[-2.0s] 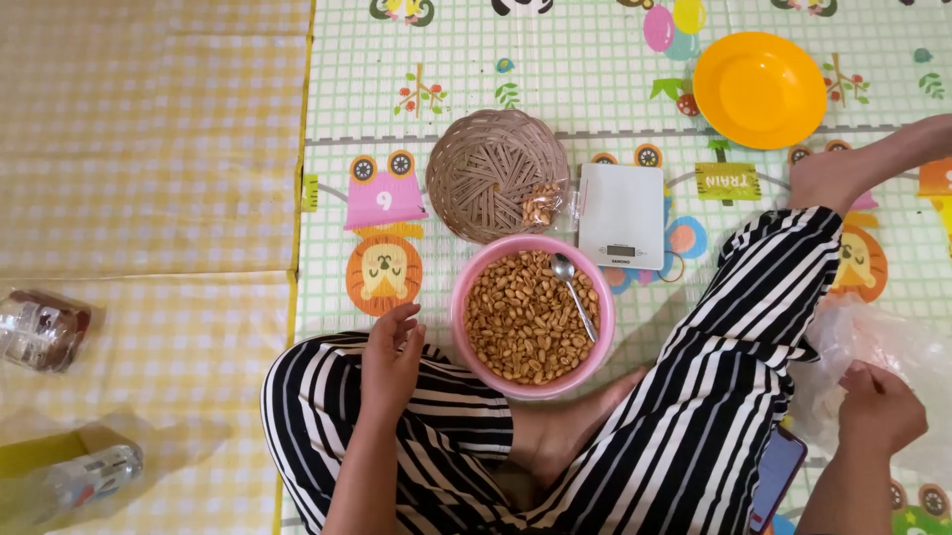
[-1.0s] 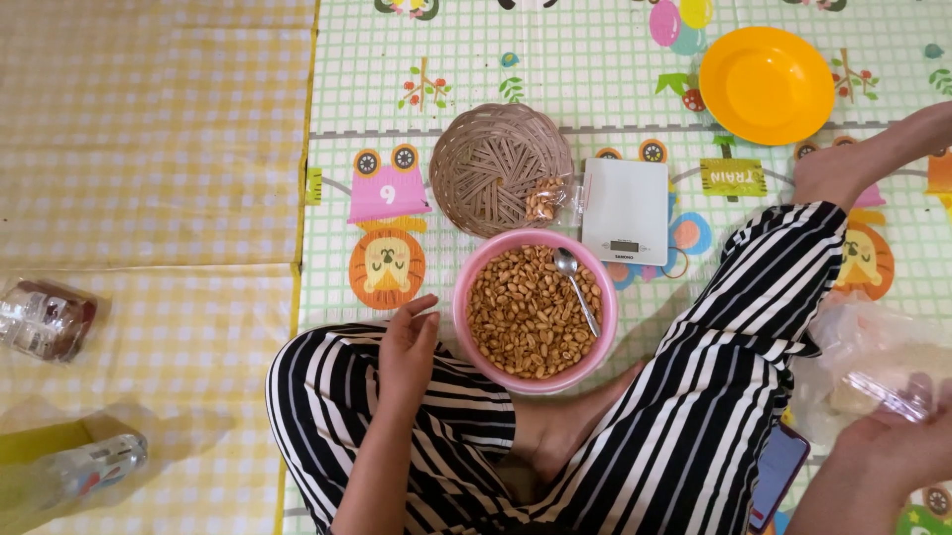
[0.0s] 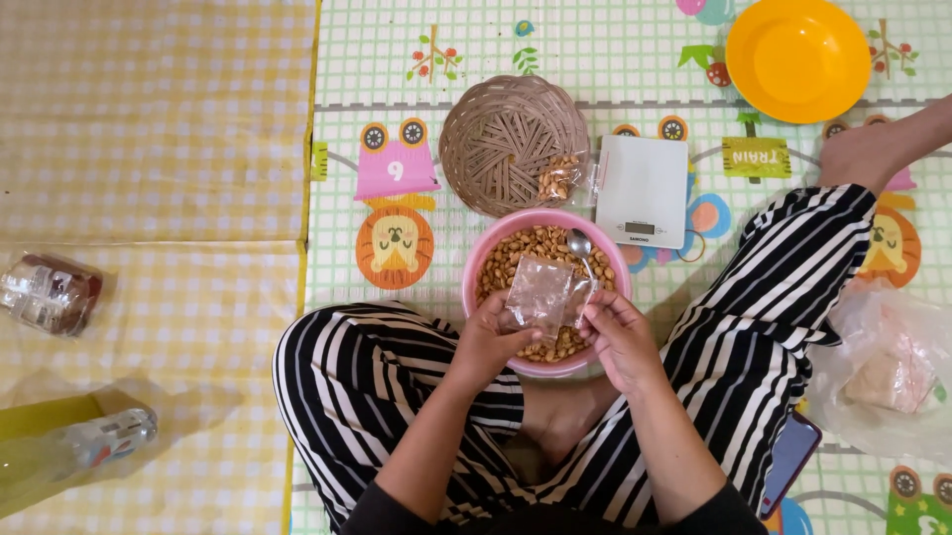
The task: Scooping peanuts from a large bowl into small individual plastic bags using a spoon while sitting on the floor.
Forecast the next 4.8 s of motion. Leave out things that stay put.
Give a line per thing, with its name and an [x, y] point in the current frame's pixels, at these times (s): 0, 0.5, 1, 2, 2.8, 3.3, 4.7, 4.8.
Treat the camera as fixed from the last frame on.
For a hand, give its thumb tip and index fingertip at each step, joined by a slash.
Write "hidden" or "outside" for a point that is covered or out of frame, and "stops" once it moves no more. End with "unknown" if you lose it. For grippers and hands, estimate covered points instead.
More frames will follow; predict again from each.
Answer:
small clear plastic bag: [538, 294] [529, 288] [532, 313] [533, 298] [536, 304] [531, 304] [541, 333] [542, 333]
small clear plastic bag: [576, 297] [742, 274] [898, 360] hidden hidden hidden hidden hidden
left hand: [544, 340]/[530, 293] [521, 324]/[521, 296] [518, 318]/[515, 297] [522, 311]/[532, 299] [525, 320]/[528, 312] [527, 322]/[532, 326] [556, 342]/[543, 307] [560, 342]/[542, 309]
right hand: [588, 309]/[589, 298] [766, 320]/[779, 311] [879, 390]/[878, 377] [548, 313]/[544, 305] [537, 329]/[539, 323] [539, 328]/[537, 321] [556, 336]/[555, 324] [559, 329]/[560, 318]

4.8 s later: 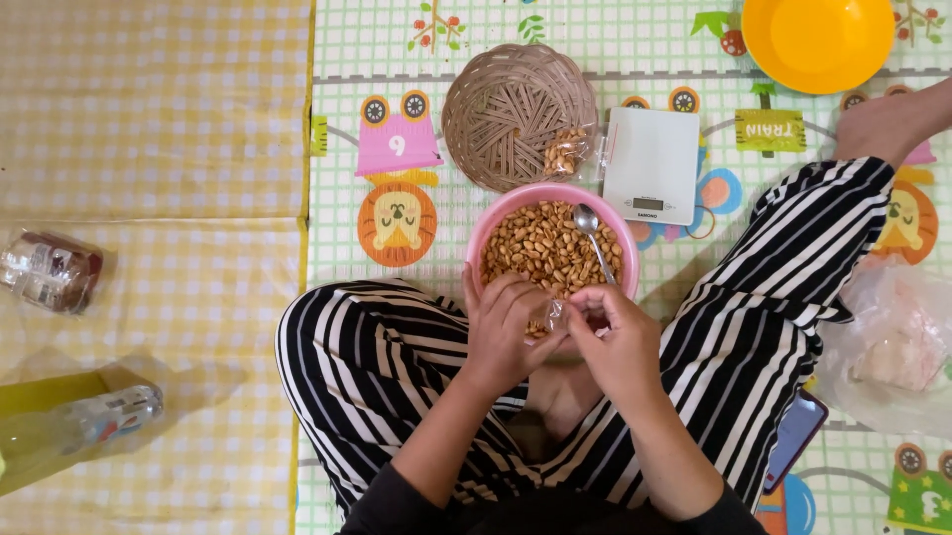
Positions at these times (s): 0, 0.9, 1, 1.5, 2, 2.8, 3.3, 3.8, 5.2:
metal spoon: [598, 251] [598, 251] [598, 251] [598, 251] [598, 251] [598, 251] [602, 256] [609, 238] [609, 291]
small clear plastic bag: [550, 315] [560, 293] [560, 292] [558, 317] [567, 314] [493, 277] [485, 275] [477, 275] [474, 279]
left hand: [569, 324]/[550, 290] [524, 300]/[513, 269] [522, 298]/[513, 271] [572, 327]/[560, 293] [567, 320]/[571, 307] [511, 288]/[487, 251] [499, 290]/[473, 252] [486, 279]/[464, 253] [473, 278]/[456, 254]
right hand: [567, 310]/[569, 299] [603, 307]/[603, 286] [601, 308]/[604, 287] [562, 325]/[564, 310] [570, 329]/[569, 316] [621, 300]/[627, 294] [611, 294]/[629, 297] [631, 250]/[632, 245] [647, 284]/[630, 283]

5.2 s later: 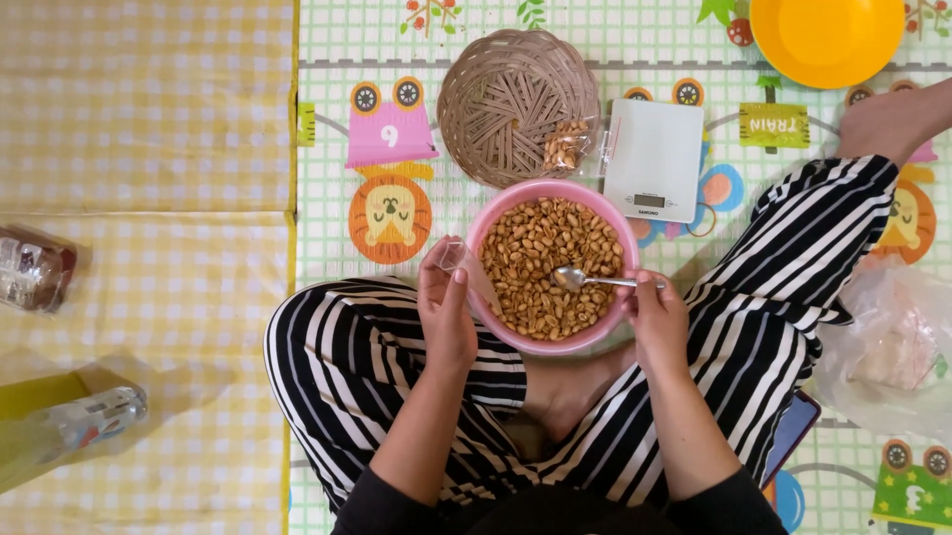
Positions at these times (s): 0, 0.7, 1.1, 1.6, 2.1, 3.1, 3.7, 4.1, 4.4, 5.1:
small clear plastic bag: [467, 269] [468, 269] [470, 270] [501, 275] [523, 285] [504, 273] [482, 266] stops
left hand: [466, 268]/[448, 242] [467, 271]/[448, 245] [476, 273]/[454, 244] [513, 294]/[497, 252] [545, 303]/[528, 255] [526, 283]/[497, 242] [499, 273]/[473, 241] stops
right hand: [645, 274]/[627, 272] [628, 273]/[616, 270] [618, 275]/[604, 272] [628, 266]/[614, 263] [675, 267]/[659, 264] [666, 285]/[644, 278] [618, 284]/[609, 288] [636, 275]/[620, 276] [653, 272]/[637, 275] [636, 276]/[621, 280]

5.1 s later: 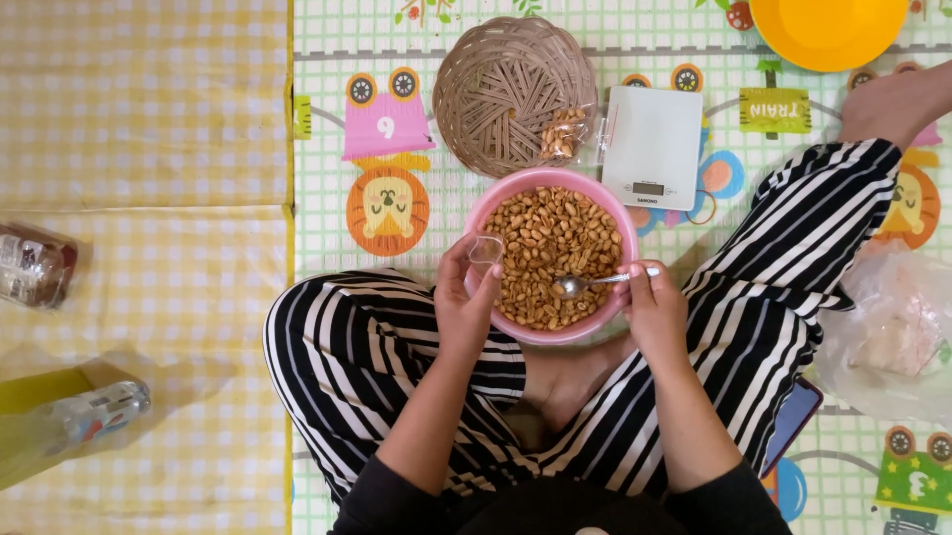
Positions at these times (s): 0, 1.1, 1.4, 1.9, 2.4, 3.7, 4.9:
metal spoon: [605, 279] [582, 271] [549, 285] [612, 280] [622, 273] [609, 283] [586, 286]
small clear plastic bag: [485, 260] [525, 274] [527, 269] [494, 255] stops
left hand: [504, 269]/[476, 236] [547, 291]/[531, 245] [542, 286]/[526, 240] [510, 264]/[483, 227] [517, 268]/[487, 228] stops
right hand: [636, 267]/[621, 271] [617, 258]/[598, 261] [554, 293]/[544, 286] [664, 277]/[638, 277] [651, 273]/[637, 272] [649, 267]/[628, 277] [611, 268]/[597, 279]

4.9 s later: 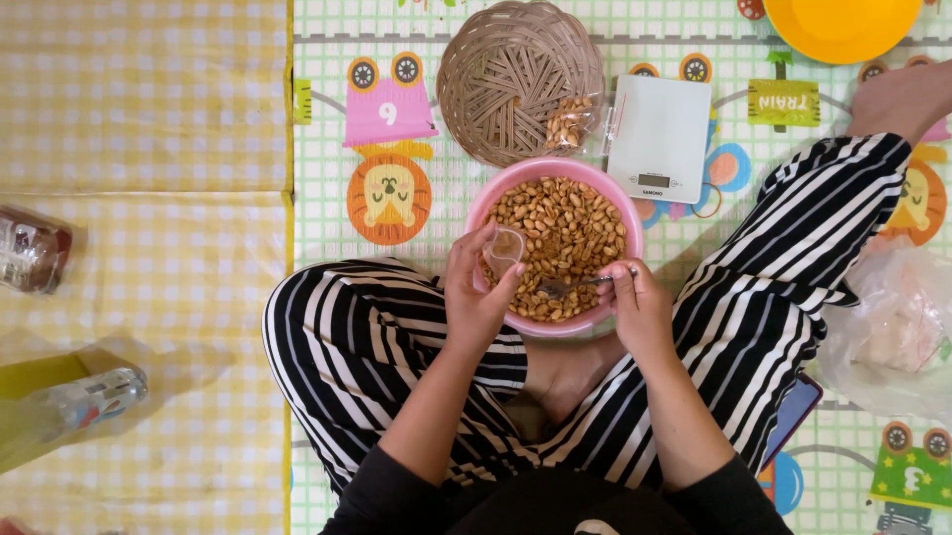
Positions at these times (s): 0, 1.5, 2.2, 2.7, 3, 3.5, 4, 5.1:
metal spoon: [589, 281] [627, 265] [585, 265] [613, 252] [577, 232] [581, 234] [599, 220] [585, 225]
small clear plastic bag: [503, 251] [530, 267] [520, 260] [484, 246] stops
left hand: [524, 265]/[494, 221] [549, 286]/[531, 240] [540, 276]/[518, 229] [497, 259]/[475, 224] [505, 261]/[478, 222] stops
right hand: [615, 263]/[601, 273] [707, 247]/[673, 256] [642, 279]/[618, 275] [644, 261]/[635, 253] [601, 243]/[591, 237] [613, 232]/[600, 231] [641, 218]/[626, 218] [624, 215]/[611, 217]

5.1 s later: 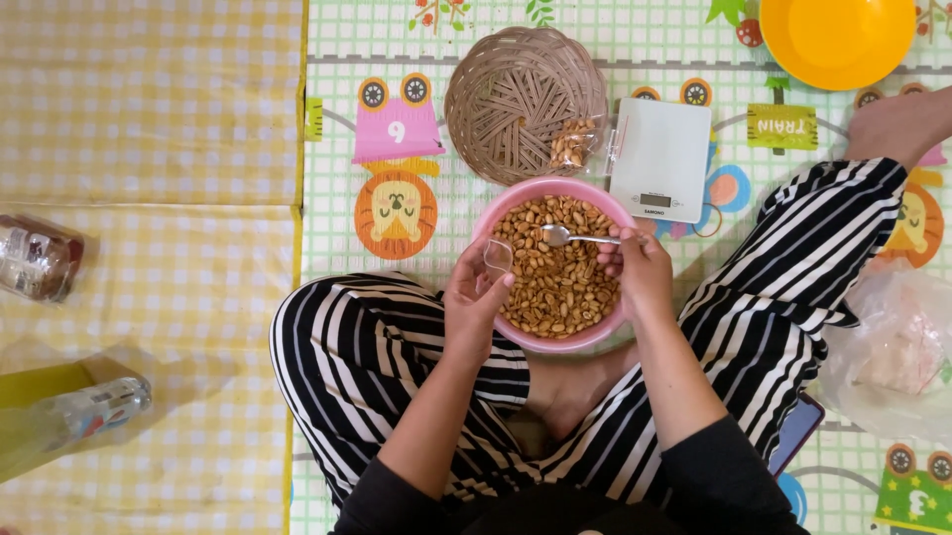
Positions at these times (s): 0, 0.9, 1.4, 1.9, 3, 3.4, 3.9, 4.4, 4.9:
metal spoon: [589, 239] [553, 291] [643, 272] [640, 277] [645, 265] [655, 272] [636, 265] stops
small clear plastic bag: [497, 262] [528, 273] [489, 256] [489, 256] [492, 257] [491, 257] [492, 257] [502, 259] [539, 278]
left hand: [519, 278]/[490, 238] [546, 292]/[524, 245] [507, 267]/[483, 233] [508, 269]/[481, 234] [512, 270]/[484, 235] [511, 270]/[485, 234] [511, 271]/[485, 235] [523, 276]/[495, 233] [554, 301]/[538, 251]
right hand: [628, 230]/[615, 232] [566, 295]/[557, 289] [699, 265]/[674, 267] [674, 267]/[659, 274] [688, 261]/[665, 260] [704, 261]/[679, 267] [671, 253]/[653, 261] [691, 256]/[671, 258] [704, 256]/[673, 263]

